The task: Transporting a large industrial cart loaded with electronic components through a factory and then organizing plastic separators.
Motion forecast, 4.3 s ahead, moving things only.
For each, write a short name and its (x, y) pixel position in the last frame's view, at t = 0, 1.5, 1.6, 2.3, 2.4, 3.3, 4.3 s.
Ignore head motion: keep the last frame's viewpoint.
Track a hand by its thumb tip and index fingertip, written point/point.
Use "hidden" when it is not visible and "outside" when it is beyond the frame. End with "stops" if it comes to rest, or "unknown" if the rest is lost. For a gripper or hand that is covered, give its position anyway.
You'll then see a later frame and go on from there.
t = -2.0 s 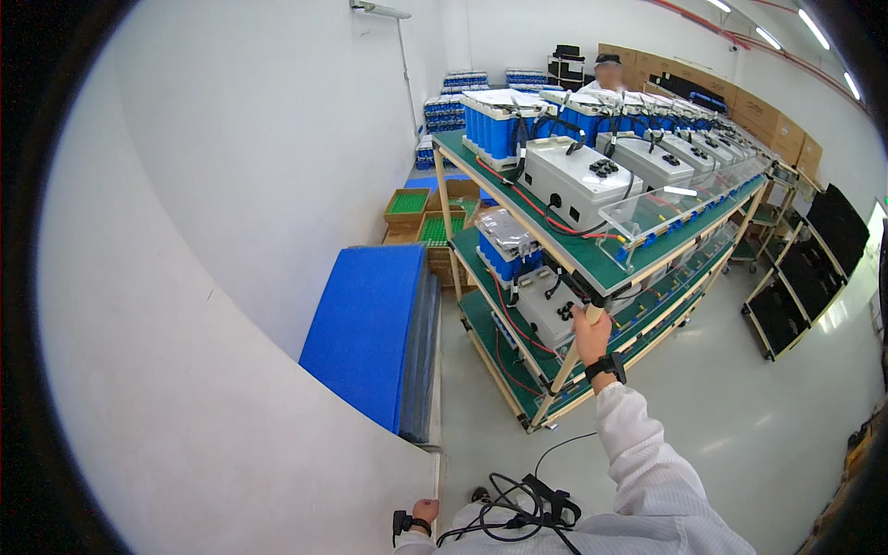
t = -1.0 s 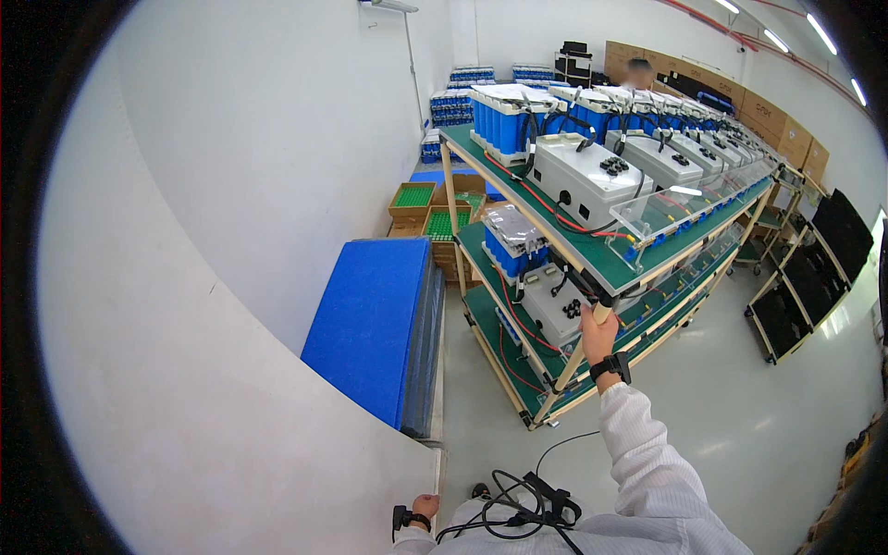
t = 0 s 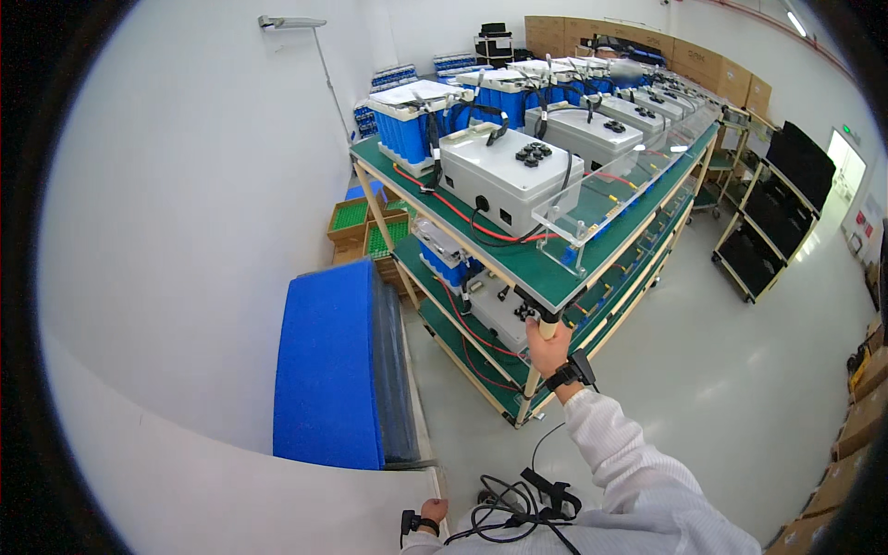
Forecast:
three-tier cart with green shelves and electronic equipment: (541, 222) (538, 183) (543, 201) (549, 216) (548, 214) (537, 251) (544, 240)
left hand: (446, 500)/(443, 504) (395, 187)/(413, 182) (412, 195)/(414, 189) (419, 172)/(419, 174) (414, 169)/(420, 174) outside (389, 528)/(394, 532)
right hand: (532, 320)/(534, 322) (546, 352)/(551, 353) (558, 353)/(562, 355) (589, 331)/(591, 340) (583, 326)/(583, 338) (509, 311)/(521, 312) (519, 315)/(530, 320)

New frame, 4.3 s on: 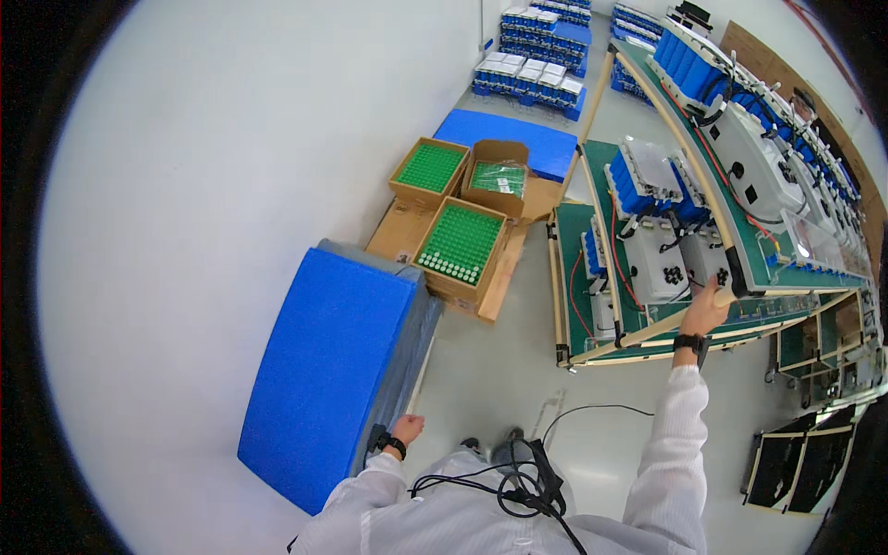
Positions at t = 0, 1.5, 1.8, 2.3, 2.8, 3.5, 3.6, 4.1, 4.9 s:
three-tier cart with green shelves and electronic equipment: (708, 229) (628, 197) stops
open cardboard box of plastic-covered green cells: (498, 179) (498, 179) (498, 179) (500, 181) (506, 181) (485, 188) (482, 198) (486, 201) (491, 197)
left hand: (423, 416)/(423, 422) (434, 352)/(429, 354) (459, 353)/(462, 365) (473, 359)/(474, 367) (492, 329)/(493, 338) (494, 298)/(496, 307) (484, 289)/(484, 299) (430, 250)/(425, 257) (459, 191)/(454, 194)
right hand: (715, 277)/(713, 286) (528, 215)/(528, 223) (530, 224)/(530, 235) (539, 225)/(540, 231) (554, 211)/(552, 214) (509, 212)/(517, 212) (509, 219)/(517, 224) (527, 234)/(530, 238) (533, 215)/(539, 221)

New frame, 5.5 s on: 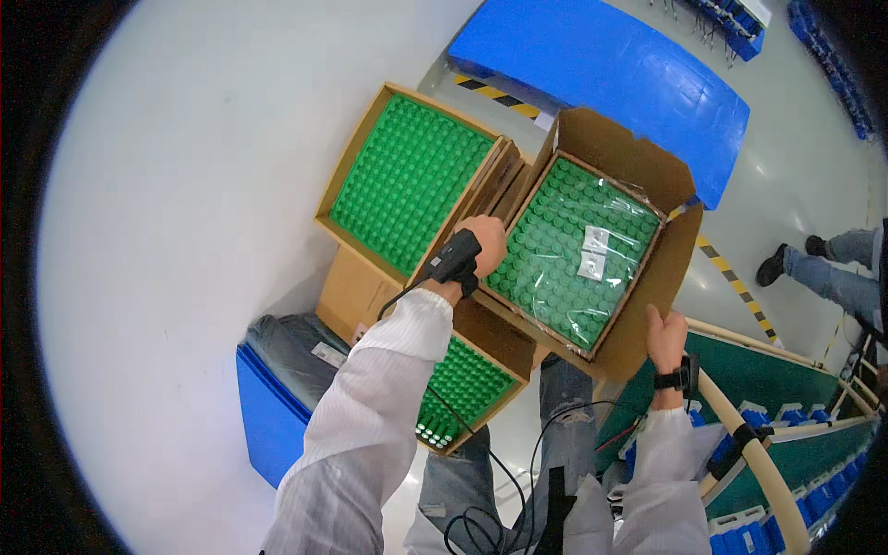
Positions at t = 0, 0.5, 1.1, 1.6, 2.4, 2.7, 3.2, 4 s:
open cardboard box of plastic-covered green cells: (579, 254) (537, 315) (514, 324) (497, 304) (493, 311) (505, 299) (491, 319) (491, 319)
left hand: (496, 244)/(488, 251) (409, 285)/(391, 290) (411, 301)/(395, 307) (402, 281)/(388, 284) (415, 285)/(404, 288) (436, 309)/(429, 307) (451, 403)/(450, 397) (490, 485)/(487, 477)
right hand: (652, 309)/(655, 313) (660, 420)/(659, 414) (628, 365)/(631, 367) (561, 338)/(570, 345) (542, 370)/(541, 376) (513, 363)/(521, 363) (604, 469)/(601, 467) (600, 509)/(599, 506)

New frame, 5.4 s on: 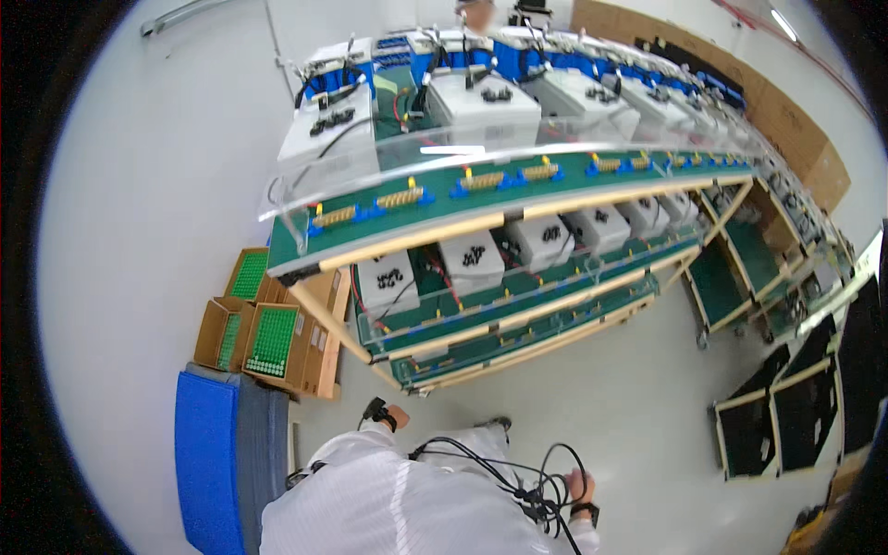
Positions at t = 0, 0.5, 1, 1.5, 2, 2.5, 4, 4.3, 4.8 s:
blue plastic separator sheet: (207, 465) (207, 465) (207, 465) (207, 465) (207, 465) (207, 465) (203, 460) (167, 437) (106, 323)
left hand: (406, 421)/(402, 421) (471, 389)/(470, 389) (379, 552)/(379, 554) (290, 535)/(293, 534) (237, 467)/(240, 469) (252, 474)/(258, 473) (206, 465)/(211, 463) (160, 435)/(162, 434) (88, 328)/(96, 320)
right hand: (575, 472)/(572, 472) (584, 483)/(587, 481) (525, 403)/(530, 406) (367, 418)/(374, 418) (366, 355)/(370, 359) (315, 404)/(324, 408) (314, 399)/(321, 400) (312, 391)/(320, 393) (360, 383)/(363, 388)

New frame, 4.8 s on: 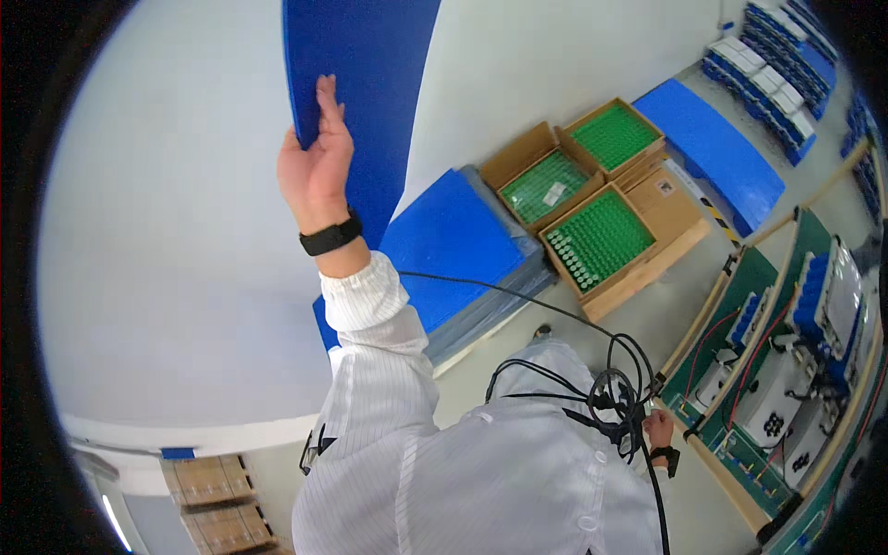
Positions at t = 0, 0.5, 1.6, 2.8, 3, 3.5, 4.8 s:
blue plastic separator sheet: (364, 97) outside (782, 19) (799, 50) (793, 59) (799, 77) (805, 55)
left hand: (301, 121)/(336, 102) outside unknown
right hand: (654, 409)/(650, 410) (678, 397)/(674, 395) (732, 370)/(724, 370) (763, 268)/(755, 272) (760, 254)/(753, 257) (842, 164)/(834, 154) (831, 88)/(828, 88)

